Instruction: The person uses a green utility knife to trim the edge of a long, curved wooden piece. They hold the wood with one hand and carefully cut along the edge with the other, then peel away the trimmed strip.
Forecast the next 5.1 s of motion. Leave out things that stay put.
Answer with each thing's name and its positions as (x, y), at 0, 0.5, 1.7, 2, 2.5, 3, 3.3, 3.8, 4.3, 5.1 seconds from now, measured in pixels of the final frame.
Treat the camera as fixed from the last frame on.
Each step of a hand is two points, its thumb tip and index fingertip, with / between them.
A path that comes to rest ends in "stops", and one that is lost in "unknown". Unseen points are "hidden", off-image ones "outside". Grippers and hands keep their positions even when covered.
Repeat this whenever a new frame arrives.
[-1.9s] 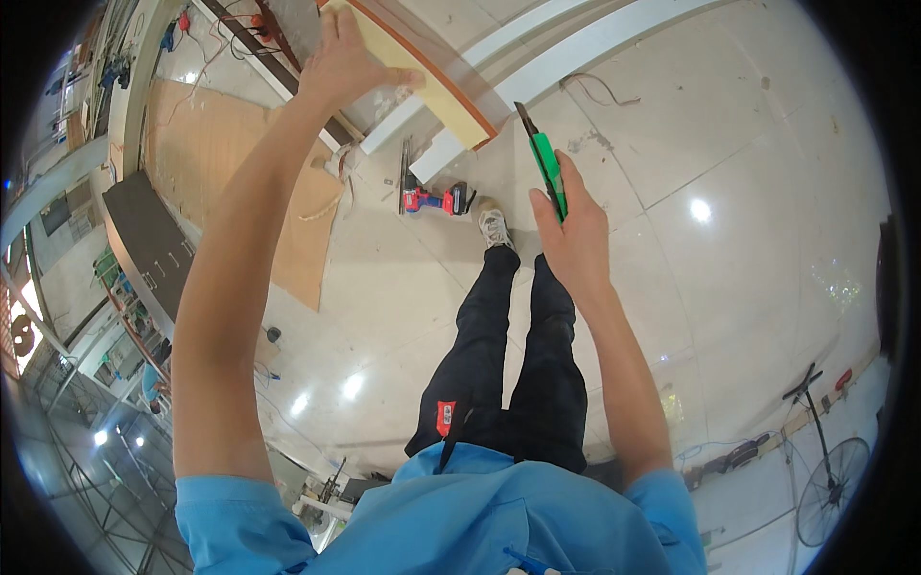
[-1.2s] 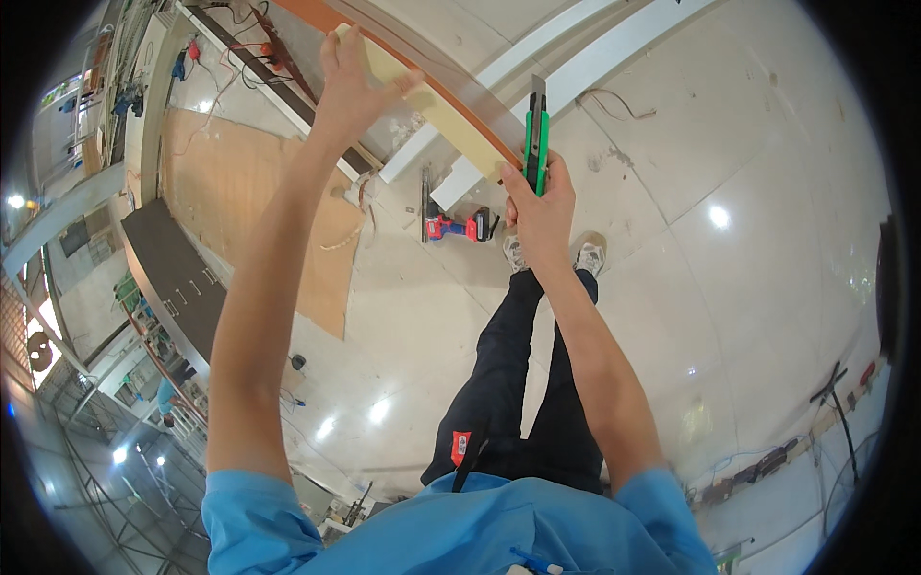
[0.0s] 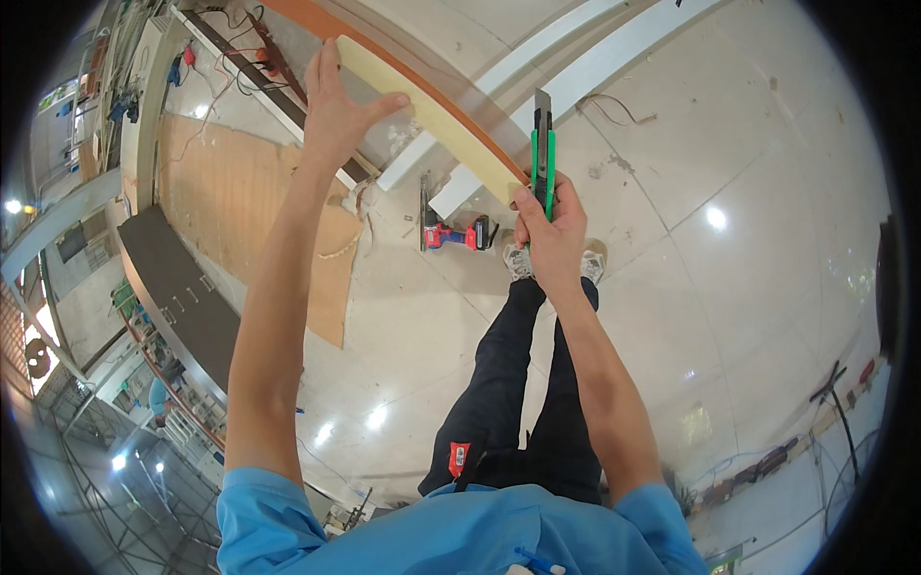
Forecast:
green utility knife: (544, 158) (542, 158) (504, 157) (485, 140) (515, 175) (602, 296) (680, 253) (551, 163) (564, 167) (564, 167)
left hand: (411, 101)/(327, 40) (411, 101)/(331, 34) (446, 130)/(348, 40) (446, 128)/(351, 40) (436, 122)/(344, 43) (435, 116)/(344, 37) (440, 122)/(355, 42) (457, 151)/(392, 55) (465, 158)/(397, 55) (465, 163)/(395, 57)
right hand: (518, 186)/(523, 177) (518, 185)/(523, 177) (522, 194)/(505, 141) (528, 194)/(495, 134) (563, 240)/(526, 169) (623, 339)/(609, 280) (672, 283)/(692, 235) (517, 194)/(534, 184) stops

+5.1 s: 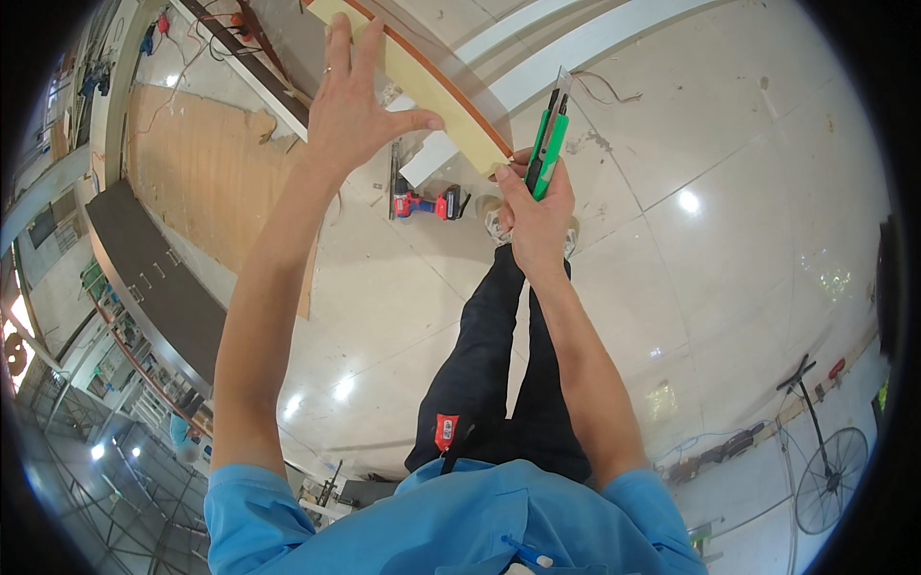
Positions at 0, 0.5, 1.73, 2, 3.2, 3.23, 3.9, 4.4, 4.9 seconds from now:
green utility knife: (548, 141) (544, 140) (520, 155) (516, 154) (520, 160) (519, 160) (501, 138) (501, 143) (595, 281)
left hand: (444, 130)/(377, 18) (442, 130)/(377, 19) (445, 124)/(400, 18) (445, 126)/(399, 27) (447, 129)/(398, 30) (447, 128)/(398, 30) (446, 116)/(389, 26) unknown
right hand: (499, 168)/(514, 159) (498, 167)/(512, 159) (527, 188)/(524, 127) (523, 189)/(522, 130) (537, 196)/(521, 137) (535, 194)/(520, 136) (550, 211)/(518, 129) (544, 211)/(523, 140) (611, 320)/(599, 261)

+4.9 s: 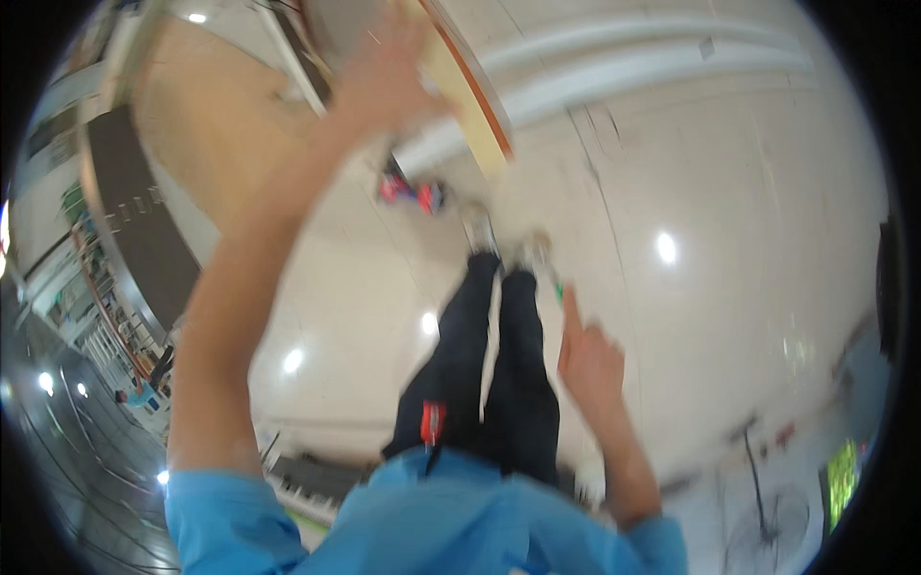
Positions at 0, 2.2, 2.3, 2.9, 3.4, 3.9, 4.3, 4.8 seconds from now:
green utility knife: (558, 290) (522, 53) (526, 39) outside outside outside outside outside
pale yellow wooden strip: (456, 89) (468, 106) (470, 99) (479, 54) (473, 66) (475, 57) (469, 58) (456, 63)
left hand: (453, 109)/(425, 17) (474, 140)/(464, 126) (477, 130)/(465, 118) (494, 89)/(477, 90) (517, 120)/(489, 183) (496, 83)/(523, 170) (476, 75)/(524, 173) (464, 77)/(515, 173)
right hand: (567, 329)/(566, 273) (508, 81)/(526, 70) (502, 67)/(520, 54) outside outside outside outside outside

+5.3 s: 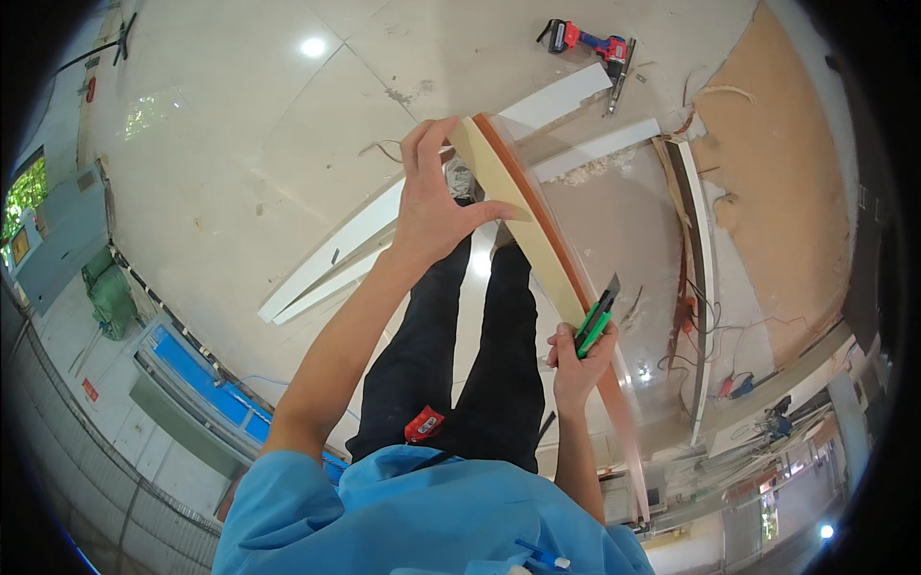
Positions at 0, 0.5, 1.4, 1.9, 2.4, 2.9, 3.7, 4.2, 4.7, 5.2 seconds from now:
green utility knife: (597, 319) (595, 316) (598, 317) (608, 334) (611, 356) (610, 355) (582, 313) (586, 316) (574, 310) (582, 310)
pale yellow wooden strip: (527, 221) (527, 221) (530, 219) (535, 232) (551, 258) (543, 257) (513, 220) stops
left hand: (515, 212)/(452, 115) (512, 208)/(452, 116) (516, 210)/(454, 116) (524, 227)/(460, 128) (536, 251)/(482, 153) (531, 245)/(473, 151) (508, 223)/(447, 111) (497, 214)/(432, 102) (503, 213)/(436, 104) (508, 215)/(438, 101)
right hand: (562, 326)/(587, 315) (562, 323)/(585, 310) (564, 323)/(585, 312) (570, 334)/(594, 324) (580, 355)/(605, 342) (577, 355)/(602, 343) (557, 322)/(574, 314) (554, 322)/(579, 307) (542, 313)/(570, 302) (546, 312)/(569, 300)

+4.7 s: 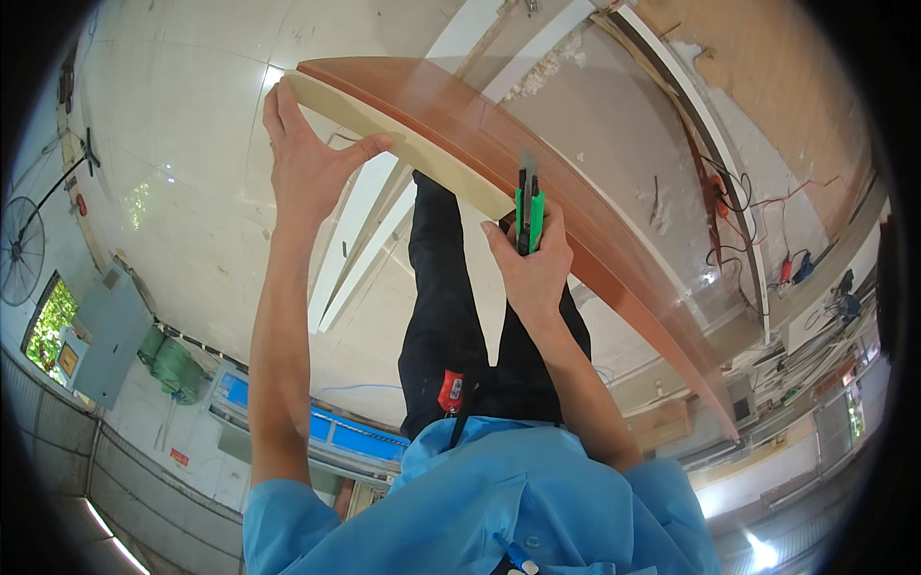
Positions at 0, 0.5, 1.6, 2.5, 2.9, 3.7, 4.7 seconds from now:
green utility knife: (528, 208) (541, 205) (561, 205) (384, 87) (382, 88) (355, 73) (363, 68)
pale yellow wooden strip: (403, 141) (406, 139) (424, 129) (403, 125) (400, 126) (397, 115) (411, 119)
left hand: (390, 137)/(287, 81) (397, 137)/(287, 77) (413, 138)/(302, 78) (437, 146)/(320, 80) (434, 144)/(317, 78) (425, 138)/(312, 72) (420, 136)/(312, 74)
right hand: (490, 223)/(522, 201) (497, 221)/(523, 200) (516, 219)/(540, 196) (402, 113)/(384, 63) (405, 111)/(380, 61) (395, 111)/(364, 52) (393, 97)/(369, 46)

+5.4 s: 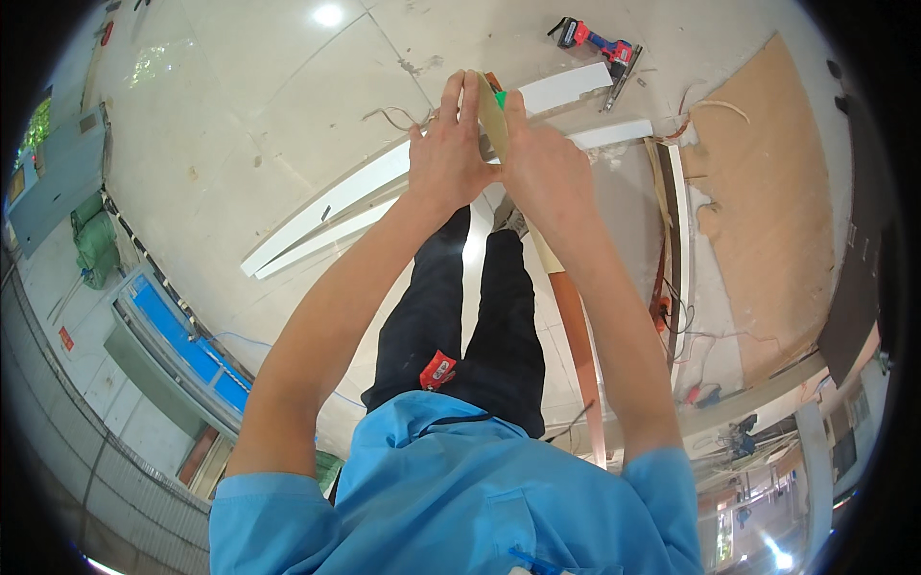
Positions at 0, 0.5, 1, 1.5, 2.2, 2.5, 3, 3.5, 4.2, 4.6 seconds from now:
green utility knife: (501, 99) (501, 103) (507, 120) (518, 136) (546, 205) (561, 199) (579, 267) (555, 261) stops
pale yellow wooden strip: (497, 139) (494, 143) (499, 150) (505, 153) (515, 168) (513, 163) (513, 175) (501, 173) (506, 173) (508, 172)
right hand: (509, 160)/(520, 97) (517, 162)/(520, 102) (526, 175)/(528, 121) (531, 182)/(538, 138) (557, 252)/(559, 191) (558, 234)/(577, 184) (538, 277)/(565, 274) (527, 268)/(557, 261) stops

